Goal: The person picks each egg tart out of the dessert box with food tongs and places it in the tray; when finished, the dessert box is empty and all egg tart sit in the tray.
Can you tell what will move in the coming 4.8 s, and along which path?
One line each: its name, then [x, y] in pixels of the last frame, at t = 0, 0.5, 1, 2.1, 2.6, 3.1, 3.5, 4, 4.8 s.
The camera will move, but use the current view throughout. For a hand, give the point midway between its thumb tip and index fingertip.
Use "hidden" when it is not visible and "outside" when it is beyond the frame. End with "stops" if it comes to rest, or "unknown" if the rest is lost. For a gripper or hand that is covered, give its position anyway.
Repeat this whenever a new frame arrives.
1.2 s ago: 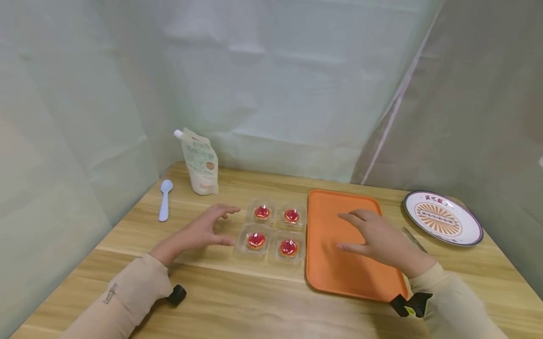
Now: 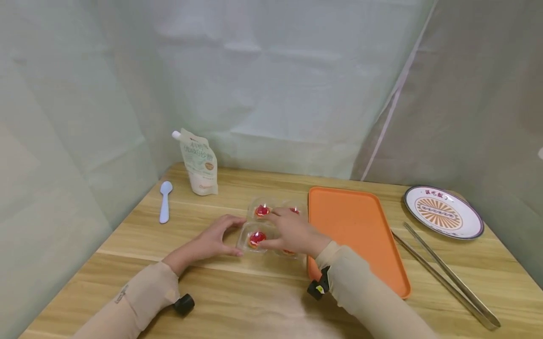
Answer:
clear plastic dessert box lid: [257, 239] [257, 237] [256, 238] [259, 231] [263, 233] [262, 239] [259, 247] [254, 261] [244, 276]
left hand: [235, 237] [236, 239] [236, 240] [237, 236] [245, 233] [256, 241] [256, 247] [245, 261] [233, 274]
right hand: [248, 233] [240, 238] [239, 237] [243, 226] [253, 228] [261, 236] [265, 242] [258, 260] [245, 277]

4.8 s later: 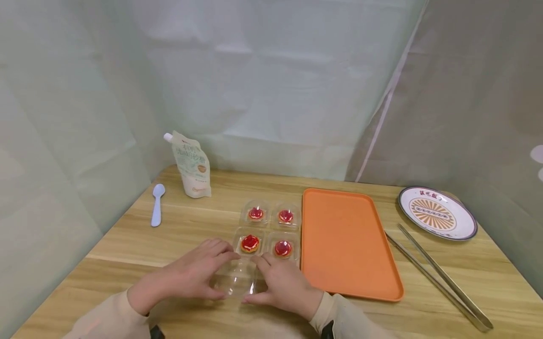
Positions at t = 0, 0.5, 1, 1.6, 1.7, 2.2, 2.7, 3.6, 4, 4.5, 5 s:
left hand: [224, 278] [226, 275] [237, 259] [254, 244] [257, 244] [263, 247] [263, 248] [262, 247] [262, 242] [263, 244] [268, 254]
right hand: [237, 281] [238, 279] [251, 265] [265, 248] [267, 247] [267, 250] [264, 248] [265, 242] [267, 240] [275, 243] [281, 252]

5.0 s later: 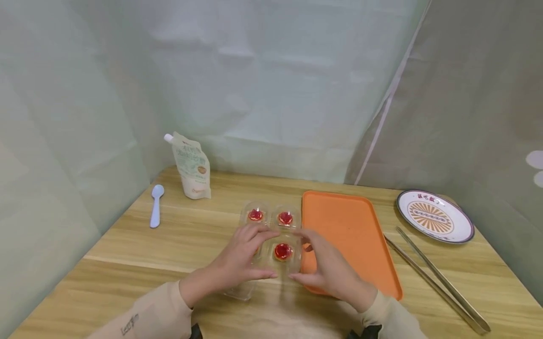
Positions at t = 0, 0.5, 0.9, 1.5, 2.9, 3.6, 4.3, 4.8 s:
clear plastic dessert box lid: [285, 255] [286, 265] [287, 267] [285, 273] [285, 286] stops
left hand: [269, 256] [273, 264] [274, 267] [267, 274] [267, 286] [251, 240] [241, 206] [244, 205]
right hand: [282, 254] [286, 259] [285, 262] [287, 269] [288, 286] [297, 259] [287, 226] [276, 213]

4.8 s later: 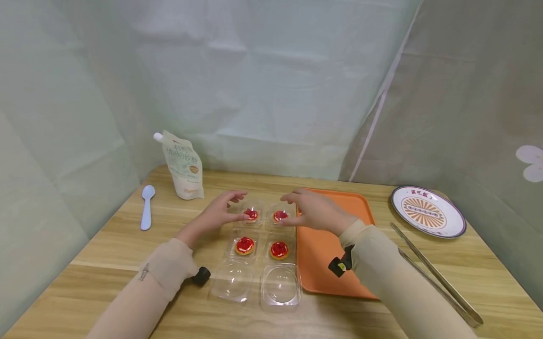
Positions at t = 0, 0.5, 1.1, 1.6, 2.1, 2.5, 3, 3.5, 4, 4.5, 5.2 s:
clear plastic dessert box lid: [250, 213] [250, 213] [250, 213] [250, 212] [250, 212] [250, 212] [249, 212] [249, 210] [252, 205] [253, 200] [252, 197]
left hand: [238, 204] [237, 206] [235, 210] [233, 213] [233, 213] [234, 213] [233, 213] [232, 214] [234, 212] [233, 205] [239, 203]
right hand: [271, 212] [258, 206] [244, 207] [236, 212] [236, 212] [237, 212] [233, 212] [232, 209] [236, 204] [243, 196] [244, 194]

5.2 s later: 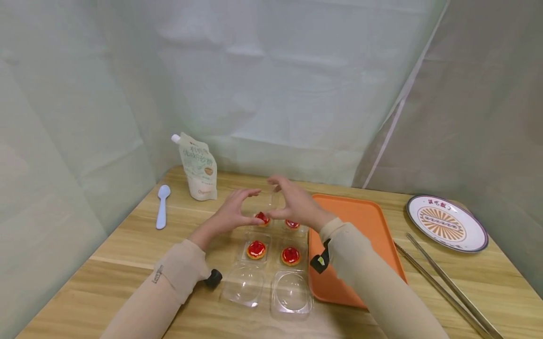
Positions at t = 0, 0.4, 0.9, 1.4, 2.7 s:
left hand: [252, 206] [255, 208] [254, 207] [252, 199] [253, 192]

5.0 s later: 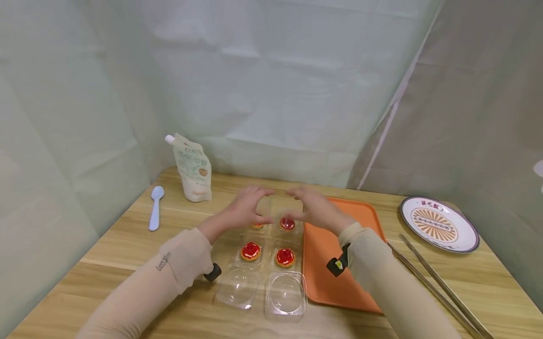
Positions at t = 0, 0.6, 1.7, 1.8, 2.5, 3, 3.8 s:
clear plastic dessert box lid: [288, 222] [288, 222] [288, 221] [287, 220] [288, 220] [288, 217] [300, 202]
left hand: [265, 207] [269, 218] [270, 221] stops
right hand: [275, 204] [275, 216] [272, 221] [272, 221] [274, 221] [275, 215] [289, 202]

